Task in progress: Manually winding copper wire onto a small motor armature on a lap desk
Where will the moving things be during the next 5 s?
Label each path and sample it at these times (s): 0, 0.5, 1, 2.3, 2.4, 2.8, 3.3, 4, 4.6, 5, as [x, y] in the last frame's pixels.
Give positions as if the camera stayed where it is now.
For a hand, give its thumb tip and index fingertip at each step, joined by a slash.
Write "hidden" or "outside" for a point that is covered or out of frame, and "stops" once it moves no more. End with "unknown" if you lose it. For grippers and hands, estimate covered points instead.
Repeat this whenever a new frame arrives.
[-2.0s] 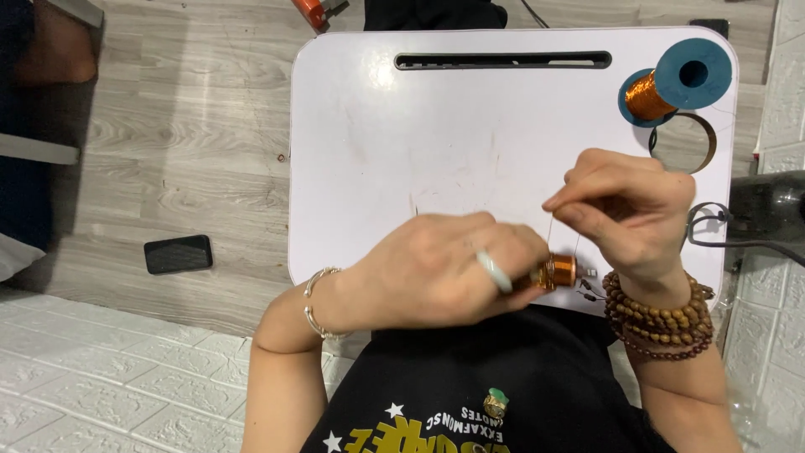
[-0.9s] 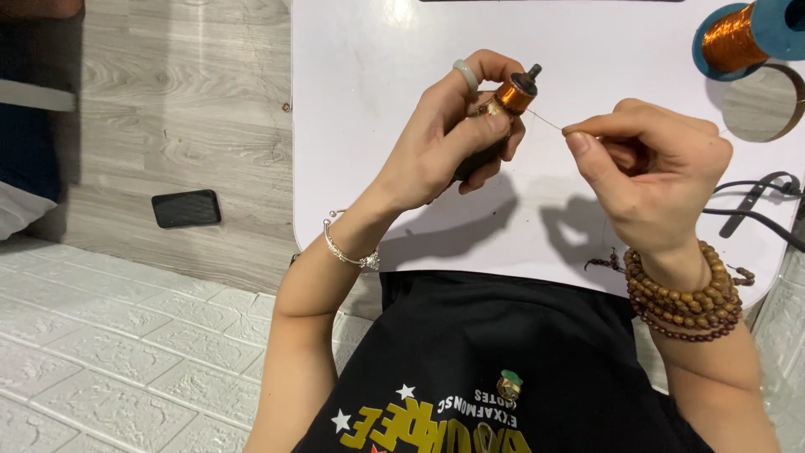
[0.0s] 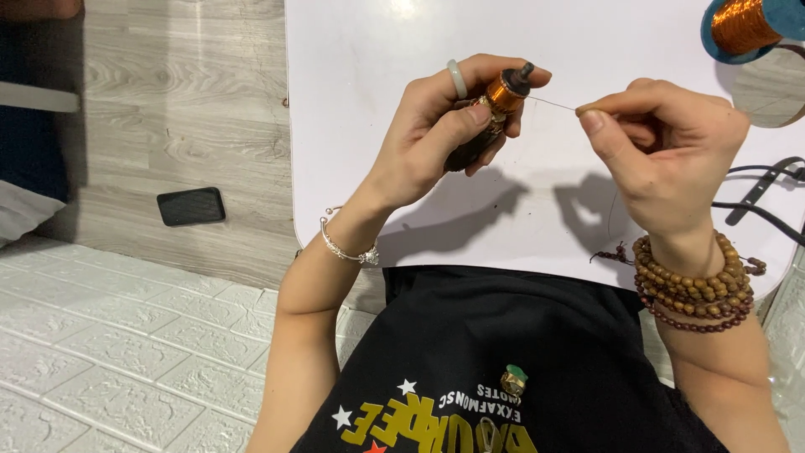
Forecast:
small motor armature with copper winding: [492, 111] [502, 120] [515, 138] [508, 100] [507, 93] [497, 98] [506, 103] [529, 149] [539, 170] [542, 176]
thin copper wire strand: [563, 107] [573, 105] [604, 131] [543, 117] [538, 116] [531, 120] [529, 127] [552, 142] [559, 143] [564, 147]
left hand: [486, 113]/[533, 73] [497, 115]/[545, 82] [525, 152]/[563, 112] [529, 124]/[530, 73] [524, 114]/[524, 64] [506, 111]/[508, 91] [504, 127]/[515, 85] [528, 156]/[521, 120] [535, 174]/[536, 127] [536, 185]/[546, 147]
right hand: [585, 116]/[590, 117] [589, 111]/[595, 112] [562, 151]/[565, 76] [554, 128]/[552, 128] [550, 126]/[546, 129] [544, 133]/[540, 129] [542, 139]/[536, 132] [561, 131]/[566, 132] [568, 131]/[573, 133] [572, 150]/[573, 148]

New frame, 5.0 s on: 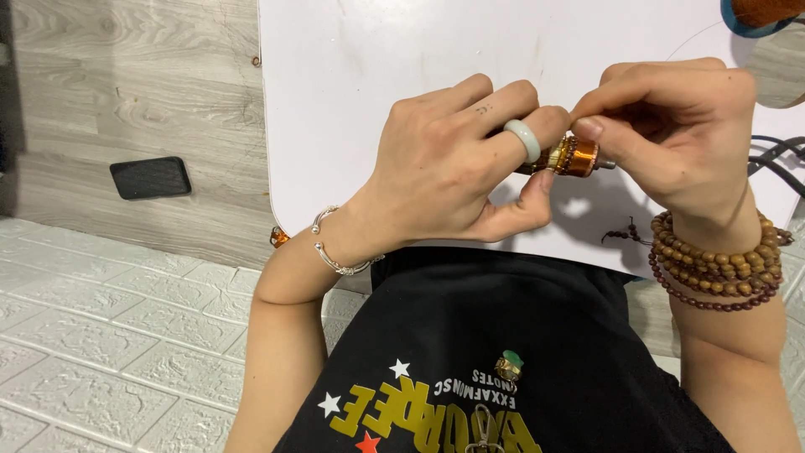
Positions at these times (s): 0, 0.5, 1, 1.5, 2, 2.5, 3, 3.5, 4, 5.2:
small motor armature with copper winding: [552, 155] [567, 154] [547, 99] [546, 122] [563, 159] [555, 159] [546, 157] [562, 166] [554, 145] [552, 110]
thin copper wire strand: [570, 125] [589, 124] [550, 132] [554, 149] [575, 132] [568, 136] [564, 133] [582, 133] [594, 163] [572, 129]
left hand: [544, 165]/[559, 122] [551, 156]/[586, 114] [546, 110]/[547, 63] [547, 147]/[548, 82] [559, 165]/[563, 114] [546, 171]/[560, 124] [540, 173]/[552, 118] [549, 171]/[582, 125] [550, 154]/[569, 102] [554, 126]/[571, 80]
right hand: [578, 128]/[580, 125] [588, 128]/[589, 122] [557, 139]/[551, 135] [568, 150]/[567, 152] [595, 129]/[590, 125] [585, 138]/[578, 128] [575, 134]/[576, 123] [589, 139]/[587, 134] [588, 156]/[583, 135] [580, 123]/[573, 120]

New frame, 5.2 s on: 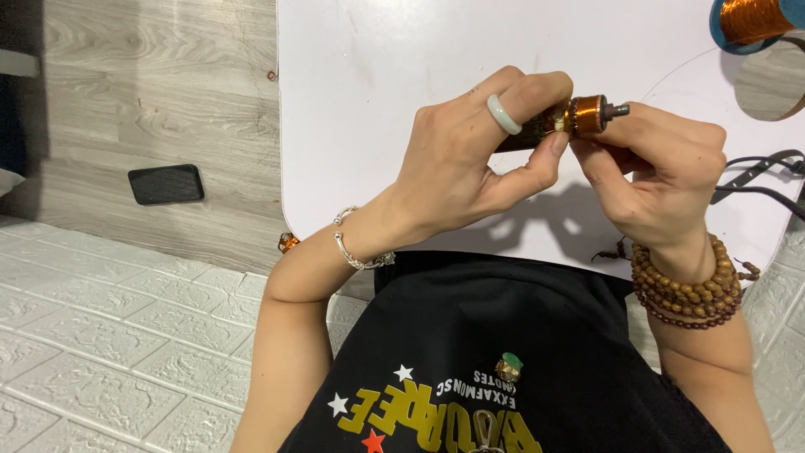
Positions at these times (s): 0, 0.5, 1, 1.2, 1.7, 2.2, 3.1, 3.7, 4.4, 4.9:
small motor armature with copper winding: [553, 122] [539, 119] [545, 124] [526, 97] [533, 136] [469, 61] [539, 160] [544, 163] [527, 131] [520, 127]
thin copper wire strand: [574, 141] [582, 140] [625, 115] [573, 185] [643, 89] [642, 105] [556, 134] [572, 127] [567, 186] [595, 167]
left hand: [555, 137]/[570, 95] [547, 138]/[560, 93] [554, 131]/[560, 107] [536, 114]/[544, 78] [539, 150]/[548, 125] [486, 70]/[484, 41] [545, 177]/[556, 138] [552, 180]/[558, 146] [542, 139]/[563, 102] [532, 144]/[566, 96]
right hand: [582, 135]/[575, 132] [596, 145]/[597, 134] [636, 107]/[650, 120] [606, 215]/[606, 209] [772, 39]/[751, 37] [755, 149]/[738, 150] [576, 139]/[573, 128] [569, 117]/[592, 103] [577, 206]/[586, 197] [620, 179]/[620, 168]

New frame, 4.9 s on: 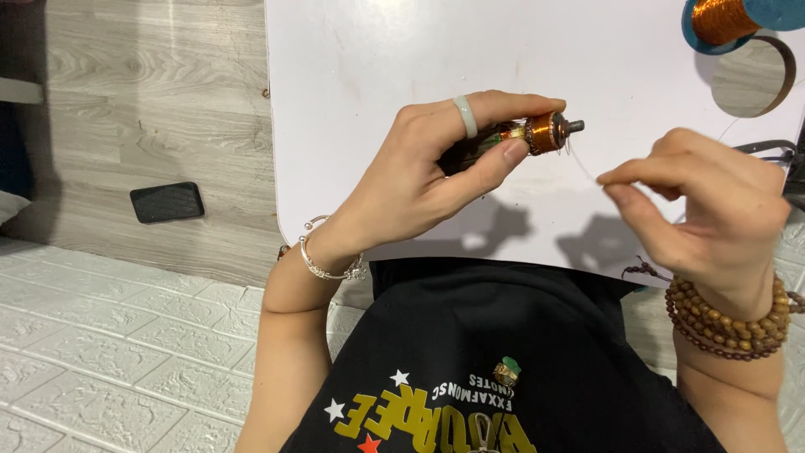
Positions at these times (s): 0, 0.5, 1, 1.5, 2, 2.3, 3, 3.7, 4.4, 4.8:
small motor armature with copper winding: [508, 138] [509, 150] [514, 170] [510, 166] [510, 149] [521, 179] [516, 162] [526, 184] [530, 190] [525, 158]
thin copper wire strand: [587, 172] [612, 141] [566, 159] [568, 166] [574, 177] [566, 194] [552, 226] [540, 182] [557, 154] [547, 174]
left hand: [521, 154]/[552, 107] [524, 167]/[551, 126] [522, 190]/[552, 154] [523, 184]/[551, 146] [521, 167]/[550, 119] [532, 200]/[566, 152] [526, 181]/[556, 138] [537, 194]/[548, 161] [538, 209]/[554, 158] [533, 186]/[549, 122]
right hand: [613, 184]/[612, 173] [621, 152]/[629, 106] [574, 177]/[559, 153] [573, 176]/[574, 164] [551, 214]/[575, 117] [546, 202]/[531, 143] [573, 259]/[578, 245] [550, 186]/[541, 163] [565, 153]/[567, 150] [556, 184]/[559, 182]

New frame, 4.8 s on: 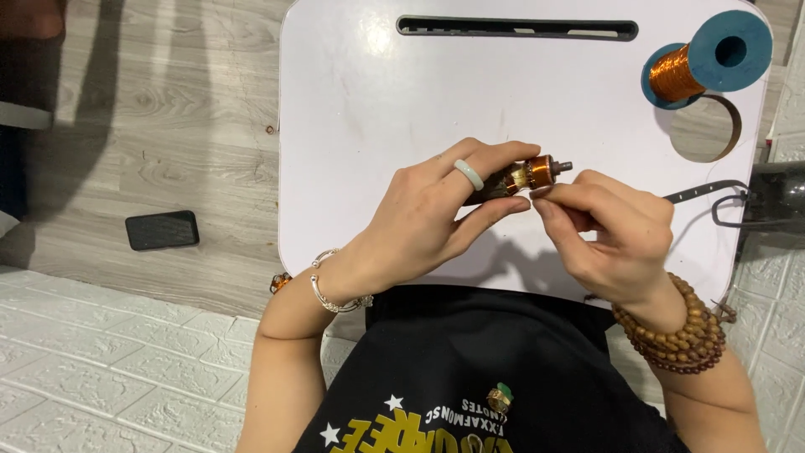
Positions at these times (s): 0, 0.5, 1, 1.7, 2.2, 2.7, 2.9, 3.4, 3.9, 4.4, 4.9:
small motor armature with copper winding: [511, 180] [518, 177] [538, 196] [529, 194] [523, 164] [537, 196] [538, 206] [522, 223] [513, 210] [501, 168] [492, 174]
thin copper wire strand: [532, 195] [538, 196] [550, 178] [567, 165] [532, 182] [555, 178] [558, 179] [540, 191] [534, 184] [530, 182] [520, 185]
left hand: [519, 206]/[531, 148] [520, 189]/[528, 145] [530, 197]/[541, 159] [527, 220]/[552, 162] [520, 185]/[537, 131] [519, 204]/[547, 159] [528, 214]/[542, 174] [516, 230]/[524, 196] [516, 221]/[524, 183] [509, 183]/[514, 148] [498, 187]/[508, 147]
right hand: [540, 205]/[543, 203] [547, 197]/[549, 198] [561, 172]/[566, 169] [581, 194]/[555, 165] [543, 189]/[541, 183] [564, 166]/[571, 173] [576, 179]/[571, 167] [550, 191]/[547, 189] [536, 187]/[535, 185] [545, 178]/[530, 177] [520, 165]/[509, 174]

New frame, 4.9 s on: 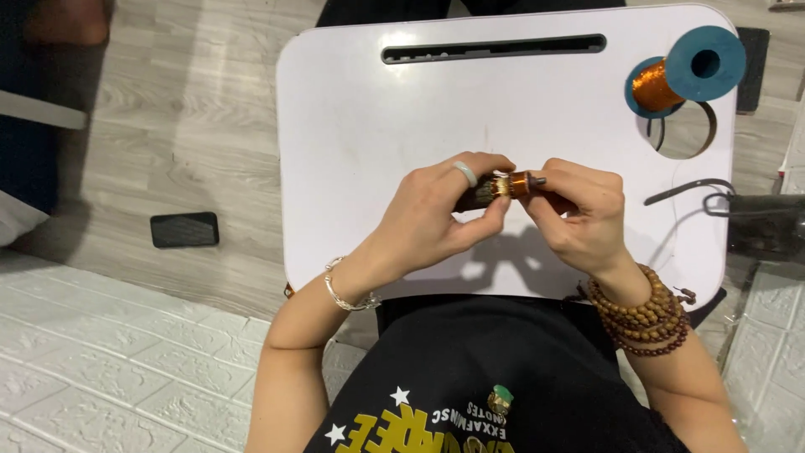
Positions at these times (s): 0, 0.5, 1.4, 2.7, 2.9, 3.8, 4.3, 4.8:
small motor armature with copper winding: [496, 189] [500, 185] [501, 171] [492, 162] [498, 152] [504, 166] [505, 170] [508, 174]
thin copper wire strand: [522, 200] [526, 198] [523, 185] [521, 182] [523, 176] [537, 178] [543, 182] [546, 185]
left hand: [501, 201]/[511, 164] [507, 195]/[515, 164] [506, 177]/[520, 158] [498, 176]/[520, 160] [501, 160]/[527, 154] [508, 177]/[525, 167] [506, 177]/[521, 170] [506, 181]/[525, 173]
right hand: [522, 181]/[512, 190] [528, 184]/[520, 198] [525, 174]/[521, 190] [530, 194]/[522, 193] [531, 192]/[525, 189] [548, 182]/[537, 175] [548, 184]/[540, 176] [552, 185]/[544, 180]

